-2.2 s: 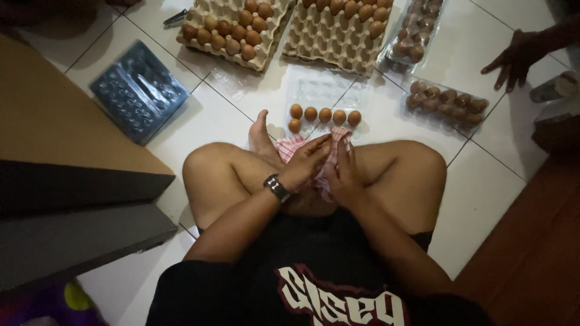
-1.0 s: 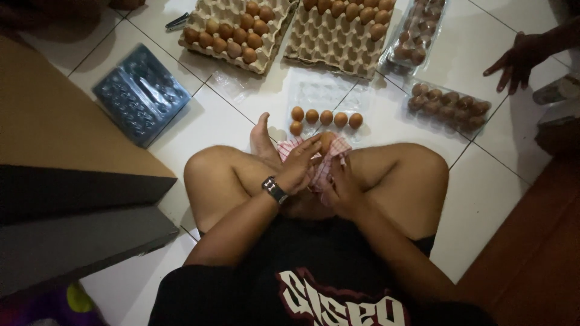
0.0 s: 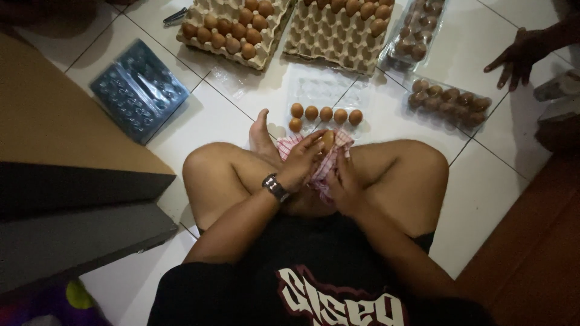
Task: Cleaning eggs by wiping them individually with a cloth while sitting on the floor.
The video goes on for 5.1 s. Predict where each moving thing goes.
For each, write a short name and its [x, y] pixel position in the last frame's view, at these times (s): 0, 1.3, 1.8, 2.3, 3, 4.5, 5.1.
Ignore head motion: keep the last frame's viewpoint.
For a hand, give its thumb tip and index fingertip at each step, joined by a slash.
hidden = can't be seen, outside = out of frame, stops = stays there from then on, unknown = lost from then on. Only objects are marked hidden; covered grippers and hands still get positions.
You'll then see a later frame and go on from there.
red and white checked cloth: [326, 165] [326, 169] [326, 169] [327, 166] [326, 167] [328, 152] [329, 157]
right hand: [330, 167]/[339, 142] [332, 161]/[339, 139] [332, 162]/[339, 140] [334, 156]/[337, 136] [332, 163]/[343, 141] [319, 171]/[326, 145] [313, 175]/[329, 145]

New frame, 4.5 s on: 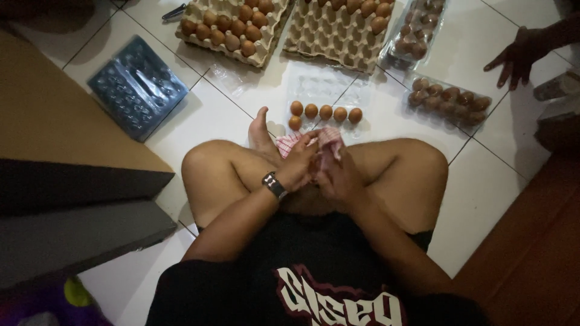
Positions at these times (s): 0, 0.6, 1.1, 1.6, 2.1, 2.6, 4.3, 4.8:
red and white checked cloth: [327, 149] [328, 155] [330, 155] [332, 157] [310, 164] [308, 182] [326, 164] [333, 172]
brown egg: hidden [322, 140] [326, 140] [327, 143] [306, 100] hidden hidden hidden
brown egg: [379, 24] [379, 24] [379, 24] [379, 24] [379, 24] [379, 24] [408, 2] [405, 4]
left hand: [324, 139]/[326, 130] [322, 136]/[323, 130] [325, 138]/[328, 130] [328, 139]/[330, 135] [290, 97]/[301, 91] [307, 132]/[309, 119] [376, 43]/[394, 24] unknown
right hand: [318, 168]/[325, 143] [312, 172]/[329, 143] [319, 170]/[333, 145] [321, 167]/[336, 135] [325, 183]/[318, 164] [322, 218]/[309, 210] [339, 198]/[322, 202] [339, 196]/[321, 198]

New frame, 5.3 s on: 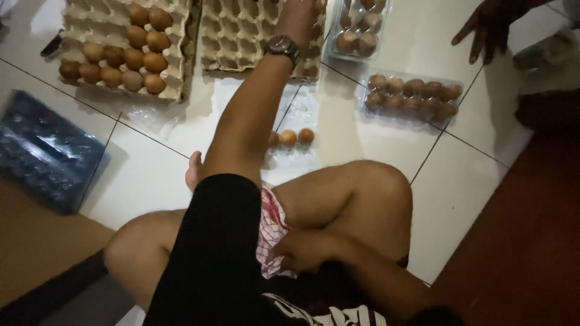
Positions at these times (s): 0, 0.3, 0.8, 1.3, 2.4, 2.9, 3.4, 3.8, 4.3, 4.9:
red and white checked cloth: [273, 230] [254, 235] [305, 213] [273, 261] [259, 243] [264, 236] [258, 255] [260, 249] [261, 254] [264, 252]
brown egg: [288, 53] [280, 67] outside outside outside hidden hidden hidden hidden outside
right hand: [290, 262]/[268, 268] [276, 266]/[262, 271] [327, 194]/[324, 179] [282, 241]/[282, 218] [253, 261]/[257, 231] [260, 252]/[266, 218] [263, 266]/[260, 231] [261, 259]/[262, 227] [263, 257]/[264, 227] [268, 245]/[269, 218]

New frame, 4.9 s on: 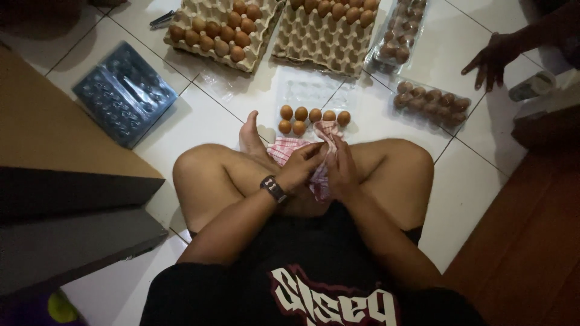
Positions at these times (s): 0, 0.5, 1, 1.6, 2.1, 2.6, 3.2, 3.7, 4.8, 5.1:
red and white checked cloth: [324, 163] [323, 164] [323, 166] [322, 164] [330, 169] [383, 215] [331, 204] [325, 216] [329, 205] [324, 211]
brown egg: [323, 148] [322, 149] [321, 150] [313, 136] [306, 123] [305, 125] [323, 140] [326, 147] [315, 136] [318, 139]
left hand: [328, 150]/[329, 140] [327, 150]/[328, 141] [328, 154]/[327, 141] [325, 150]/[327, 138] [295, 118]/[303, 111] [294, 122]/[301, 115] [312, 135]/[318, 126] [317, 143]/[325, 133] [306, 132]/[314, 122] [308, 133]/[316, 123]
right hand: [330, 154]/[333, 136] [329, 154]/[330, 136] [333, 152]/[330, 137] [333, 154]/[331, 138] [355, 155]/[348, 148] [356, 157]/[352, 152] [328, 163]/[325, 158] [310, 176]/[320, 156] [336, 154]/[326, 149] [311, 185]/[312, 166]

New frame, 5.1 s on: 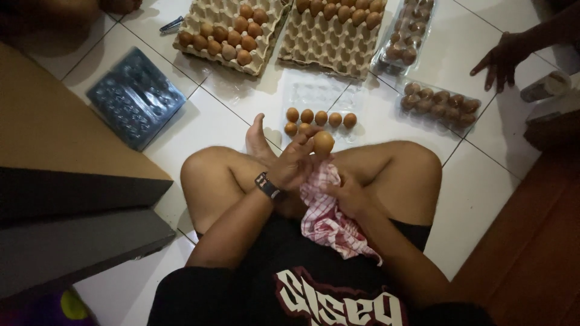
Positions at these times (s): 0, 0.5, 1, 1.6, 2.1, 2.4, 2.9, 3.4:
red and white checked cloth: [330, 214] [334, 208] [338, 203] [328, 202] stops
left hand: [313, 137]/[321, 126] [304, 133]/[312, 121] [318, 142]/[320, 130] [324, 148]/[325, 138] [329, 151]/[330, 143] [326, 144]/[327, 138] [329, 153]/[331, 147] [330, 154]/[335, 150]
right hand: [316, 188]/[318, 169] [332, 173]/[328, 162] [343, 166]/[346, 147] [329, 161]/[328, 150] [336, 157]/[331, 140] [329, 171]/[329, 154] [335, 161]/[337, 144] [340, 157]/[333, 144]

